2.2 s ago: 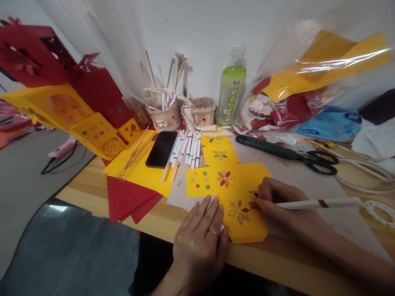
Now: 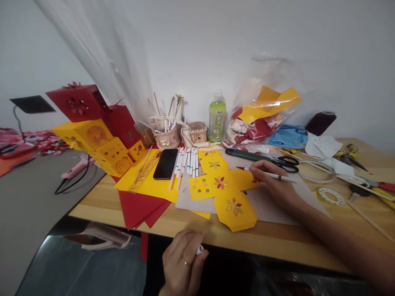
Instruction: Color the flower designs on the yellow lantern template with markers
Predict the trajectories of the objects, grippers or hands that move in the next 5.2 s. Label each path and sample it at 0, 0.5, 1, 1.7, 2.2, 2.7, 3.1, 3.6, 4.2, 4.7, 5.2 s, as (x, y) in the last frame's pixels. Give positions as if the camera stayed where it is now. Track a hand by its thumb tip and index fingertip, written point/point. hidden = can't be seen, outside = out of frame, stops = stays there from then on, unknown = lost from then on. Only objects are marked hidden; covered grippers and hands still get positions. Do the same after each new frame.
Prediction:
white marker with brown band: (269, 174) (269, 174) (275, 185) (274, 189) (262, 188) (262, 192) (268, 194) (262, 196) stops
left hand: (202, 248)/(208, 238) (199, 243)/(207, 236) (228, 246)/(235, 233) (234, 229)/(235, 214) stops
right hand: (250, 168)/(252, 173) (251, 169)/(253, 174) (251, 181)/(256, 188) (247, 182)/(254, 188) (240, 186)/(252, 192) (241, 181)/(249, 194) (238, 191)/(252, 195) (235, 191)/(247, 197) stops

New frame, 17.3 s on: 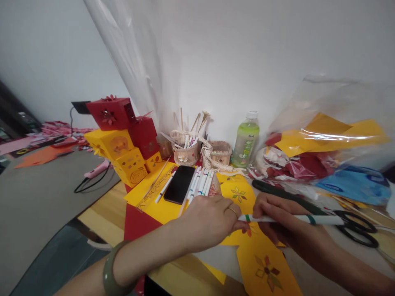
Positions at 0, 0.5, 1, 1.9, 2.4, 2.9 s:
white marker with green band: (290, 219) (301, 211) (291, 220) (290, 223) (292, 223) (290, 220)
left hand: (254, 230)/(233, 220) (231, 245)/(228, 233) (243, 269)/(244, 249) (245, 267)/(244, 250) (243, 267)/(244, 250) (244, 264)/(244, 248)
right hand: (255, 202)/(260, 225) (265, 207)/(275, 221) (254, 215)/(272, 222) stops

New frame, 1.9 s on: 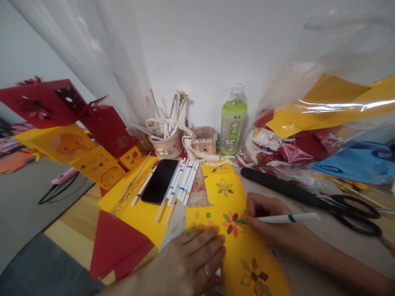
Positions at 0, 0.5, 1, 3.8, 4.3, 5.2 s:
white marker with green band: (281, 219) (283, 219) (280, 216) outside (266, 280) (278, 213)
left hand: (225, 277)/(227, 253) (223, 277)/(226, 254) (225, 274)/(226, 252) outside outside (224, 288)/(235, 256)

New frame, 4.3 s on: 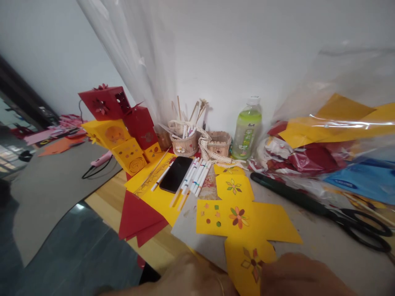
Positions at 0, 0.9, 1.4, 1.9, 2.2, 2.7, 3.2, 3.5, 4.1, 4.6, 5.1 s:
white marker with green band: (262, 253) (281, 211) (286, 224) (286, 226) (287, 227) (292, 228) (291, 226) (291, 226) (293, 227) (285, 226) (288, 226)
left hand: outside (226, 263)/(238, 242) (227, 255)/(236, 239) stops

